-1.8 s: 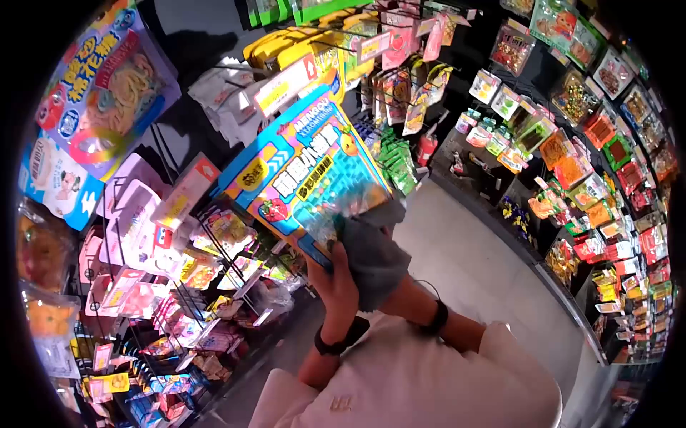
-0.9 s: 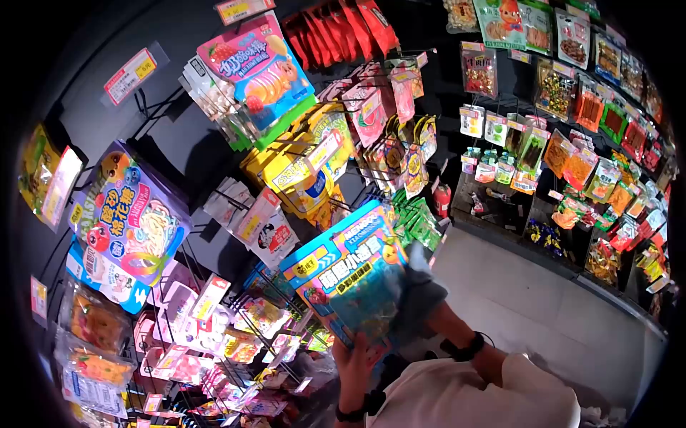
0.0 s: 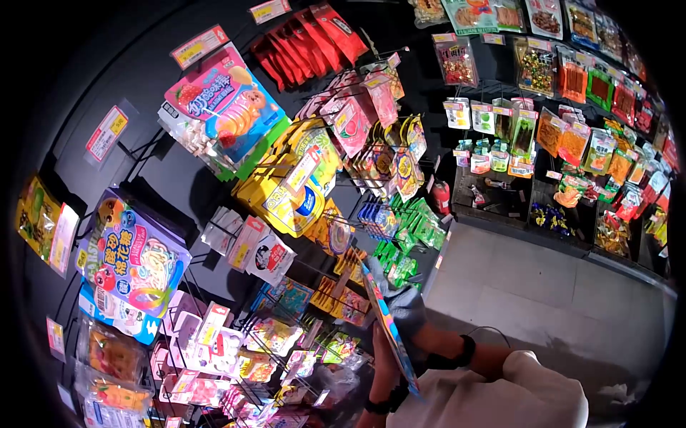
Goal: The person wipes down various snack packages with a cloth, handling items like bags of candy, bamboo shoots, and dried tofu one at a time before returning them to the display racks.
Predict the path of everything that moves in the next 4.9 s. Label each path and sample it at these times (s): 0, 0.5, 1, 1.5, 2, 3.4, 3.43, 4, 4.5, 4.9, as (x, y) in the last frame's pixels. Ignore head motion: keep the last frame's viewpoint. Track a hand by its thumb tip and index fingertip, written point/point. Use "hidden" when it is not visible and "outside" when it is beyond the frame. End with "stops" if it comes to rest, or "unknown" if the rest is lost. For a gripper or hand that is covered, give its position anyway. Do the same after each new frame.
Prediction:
blue maze candy bag: (388, 326) (402, 327) (403, 326) (383, 317) (375, 332) (343, 339) (346, 339) (340, 337) (334, 330) (310, 314)
blue-gray cleaning cloth: (399, 305) (418, 314) (453, 317) (425, 320) (399, 328) (396, 352) (397, 351) (398, 353) (394, 354) (407, 348)
left hand: (383, 330)/(387, 322) (379, 325)/(392, 325) (376, 342)/(380, 337) (374, 335)/(376, 334) (372, 349)/(375, 353) (342, 358)/(342, 354) (343, 359)/(343, 355) (340, 356)/(339, 352) (331, 346)/(333, 345) (317, 354)/(312, 355)
right hand: (397, 340)/(385, 328) (408, 322)/(397, 308) (447, 304)/(436, 297) (410, 344)/(407, 340) (396, 350)/(387, 343) (391, 360)/(389, 353) (392, 360)/(390, 353) (392, 359)/(388, 350) (390, 358)/(382, 347) (409, 354)/(405, 343)

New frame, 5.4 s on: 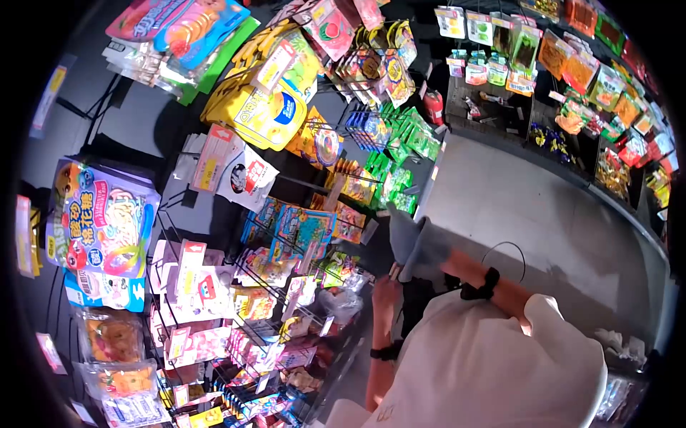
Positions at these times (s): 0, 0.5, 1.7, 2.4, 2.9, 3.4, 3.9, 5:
blue-gray cleaning cloth: (416, 244) (446, 218) (482, 195) (485, 202) (493, 177) (474, 225) (471, 239) (489, 233)
yellow lucky-wheel candy bag: (317, 141) (317, 141) (318, 134) (396, 161) (402, 147) (398, 211) (387, 197) (409, 190)
left hand: (391, 277)/(388, 266) (379, 229)/(379, 220) (315, 137)/(313, 141) (378, 147)/(369, 148) (346, 126)/(351, 113) (344, 159)/(365, 149) (383, 234)/(375, 221) (415, 248)/(404, 226)
right hand: (432, 236)/(412, 226) (472, 195)/(447, 196) (504, 186)/(483, 177) (509, 184)/(486, 176) (508, 171)/(490, 160) (463, 214)/(448, 209) (458, 227)/(452, 220) (491, 211)/(485, 205)

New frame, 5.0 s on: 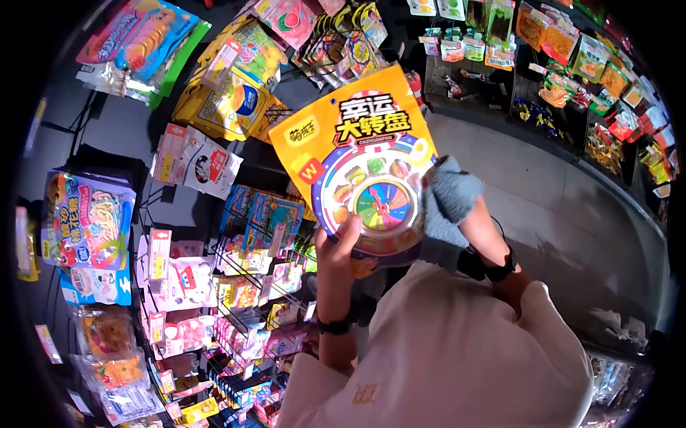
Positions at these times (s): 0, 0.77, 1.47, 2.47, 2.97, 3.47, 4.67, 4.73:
blue-gray cleaning cloth: (448, 209) (362, 182) (333, 202) (363, 205) (324, 226) (346, 202) (367, 180) (359, 193)
yellow lucky-wheel candy bag: (362, 171) (273, 179) (275, 178) (308, 229) (298, 220) (312, 209) (315, 177) (301, 175)
left hand: (362, 227)/(351, 206) (322, 234)/(314, 233) (311, 229)/(321, 224) (332, 256)/(335, 237) (335, 236)/(320, 221) (330, 232)/(318, 216) (339, 221)/(330, 214) (326, 223)/(322, 213)
right hand: (447, 185)/(441, 179) (341, 238)/(326, 224) (328, 232)/(318, 212) (362, 201)/(341, 197) (330, 270)/(313, 212) (339, 190)/(327, 176) (352, 230)/(345, 209) (349, 238)/(337, 216)

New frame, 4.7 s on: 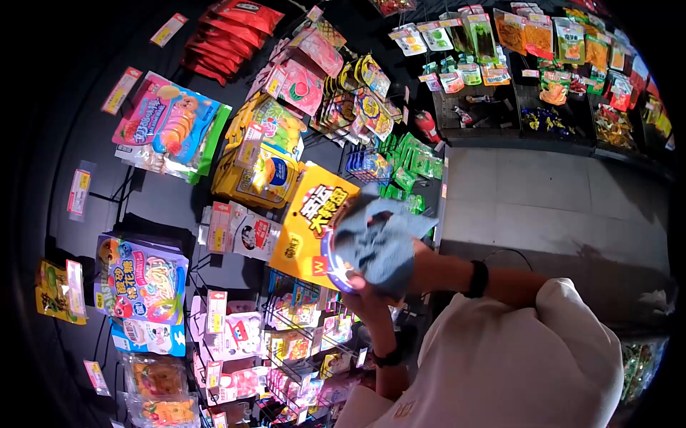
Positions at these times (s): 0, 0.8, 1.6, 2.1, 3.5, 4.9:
blue-gray cleaning cloth: (381, 242) (440, 230) (467, 160) (425, 159) (531, 55) (541, 42)
yellow lucky-wheel candy bag: (330, 233) (374, 218) (364, 192) (355, 189) (330, 180) (330, 180)
green bamboo shoot pack: (479, 35) (479, 35) (479, 35) (479, 35) (479, 35) (490, 46)
left hand: (358, 271)/(354, 263) (384, 241)/(375, 236) (370, 211)/(367, 209) (359, 205)/(356, 203) (432, 145)/(421, 146) (484, 35)/(481, 35)
right hand: (377, 281)/(365, 264) (430, 239)/(422, 230) (459, 162)/(461, 165) (434, 153)/(432, 147) (560, 58)/(544, 50) (559, 44)/(550, 37)

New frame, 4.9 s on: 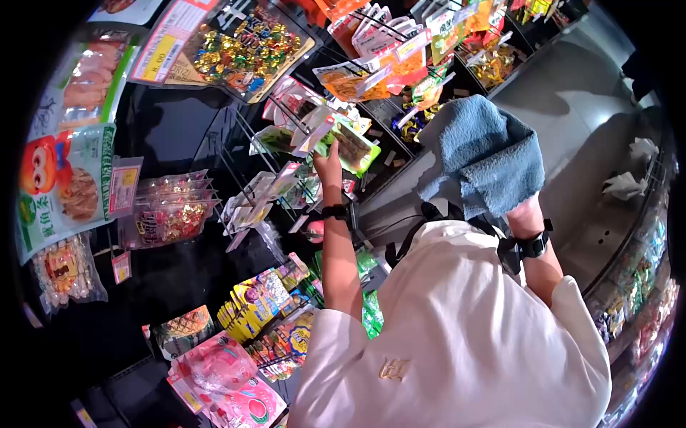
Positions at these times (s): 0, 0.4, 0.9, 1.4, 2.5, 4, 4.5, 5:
blue-gray cleaning cloth: (482, 155) (478, 146) (482, 156) (472, 202) (469, 154) (526, 125) (526, 92) (591, 68)
green bamboo shoot pack: (349, 144) (367, 166) (388, 177) (381, 154) (375, 104) (467, 143) (454, 140) (426, 144)
left hand: (332, 138)/(324, 135) (349, 159)/(347, 154) (373, 168)/(360, 156) (354, 144)/(352, 133) (411, 178)/(401, 161) (465, 174)/(470, 178) (469, 171)/(463, 165) (462, 191)/(430, 173)
right hand: (522, 149)/(498, 132) (512, 133)/(484, 121) (501, 156)/(479, 138) (460, 186)/(449, 172) (441, 157)/(434, 140) (505, 112)/(489, 100) (541, 53)/(515, 57) (610, 94)/(566, 76)

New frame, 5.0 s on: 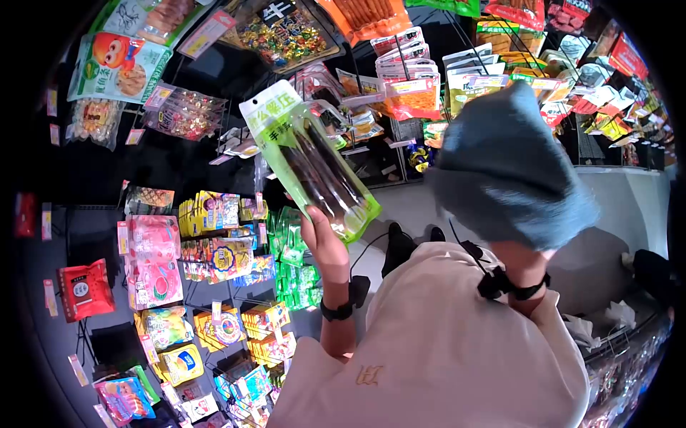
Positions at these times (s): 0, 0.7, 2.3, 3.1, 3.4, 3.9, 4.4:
blue-gray cleaning cloth: (509, 171) (386, 153) (408, 201) (396, 205) (386, 224) (384, 217) (374, 213)
green bamboo shoot pack: (311, 163) (361, 177) (369, 188) (345, 196) (322, 197) (340, 200) (355, 194)
left hand: (313, 204)/(313, 183) (348, 219)/(361, 226) (379, 220)/(376, 213) (356, 219)/(351, 204) (344, 219)/(337, 207) (358, 237)/(352, 230) (357, 226)/(355, 219)
right hand: (515, 207)/(466, 166) (383, 179)/(370, 155) (383, 203)/(389, 201) (377, 217)/(371, 206) (367, 230)/(365, 212) (375, 225)/(371, 219) (359, 225)/(356, 213)

